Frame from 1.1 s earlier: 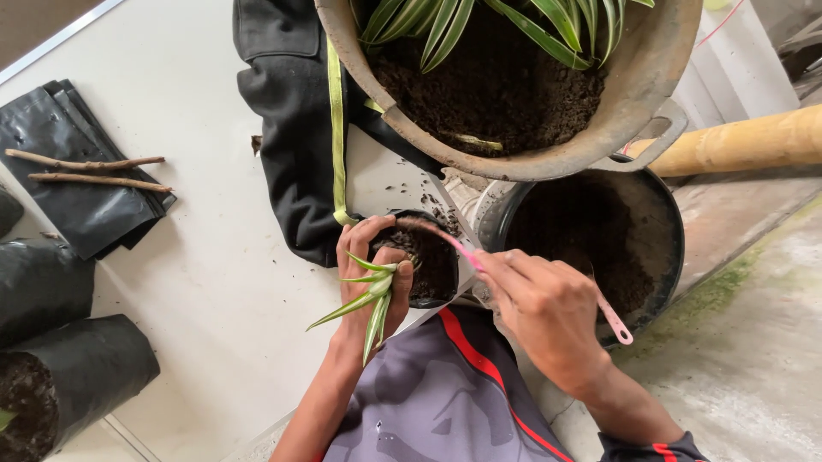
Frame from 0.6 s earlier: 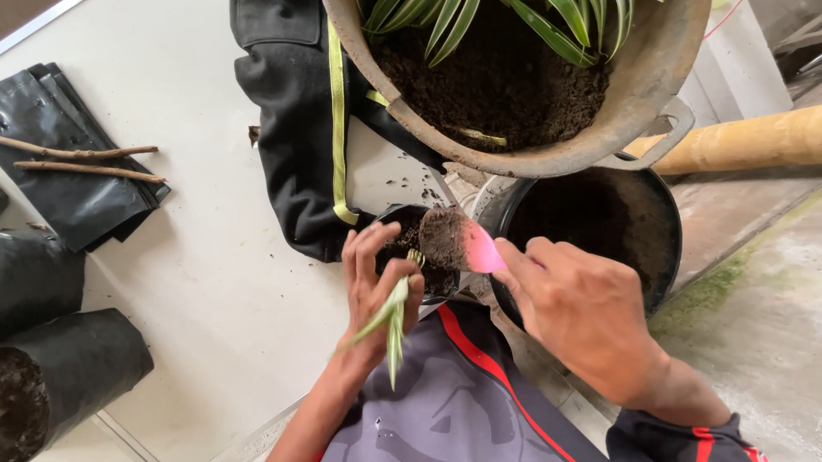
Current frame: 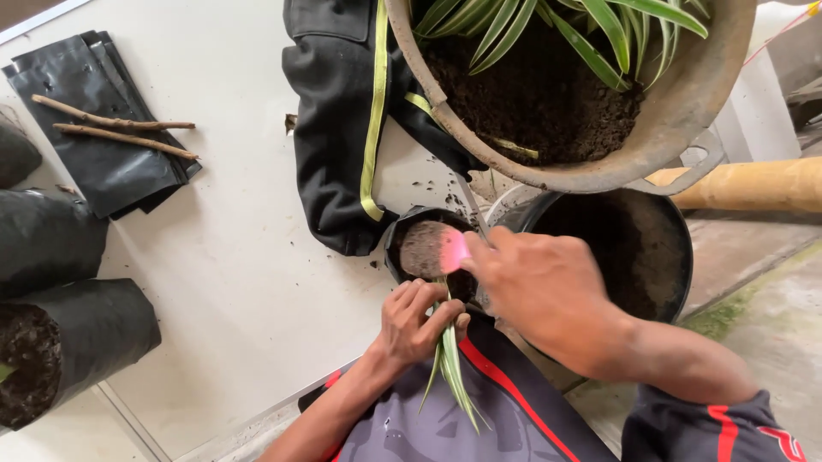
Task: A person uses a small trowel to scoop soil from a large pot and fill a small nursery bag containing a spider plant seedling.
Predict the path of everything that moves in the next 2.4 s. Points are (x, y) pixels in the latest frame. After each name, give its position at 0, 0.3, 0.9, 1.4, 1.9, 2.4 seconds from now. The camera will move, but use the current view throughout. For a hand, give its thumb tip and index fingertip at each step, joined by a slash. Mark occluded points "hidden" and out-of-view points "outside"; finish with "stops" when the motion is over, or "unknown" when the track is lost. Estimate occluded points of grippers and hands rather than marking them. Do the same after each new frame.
small pink trowel: (460, 252) (452, 248) (488, 252) (466, 234) (500, 252) (517, 277)
spider plant seedling: (448, 341) (448, 343) (440, 340) (434, 332) (409, 300) (421, 292)
left hand: (465, 312)/(457, 306) (462, 308)/(454, 307) (458, 308)/(454, 305) (449, 307)/(448, 304) (430, 273)/(434, 283) (444, 264)/(440, 270)
right hand: (496, 254)/(489, 253) (470, 252)/(481, 250) (493, 262)/(505, 249) (480, 240)/(503, 240) (519, 270)/(510, 243) (533, 282)/(531, 260)

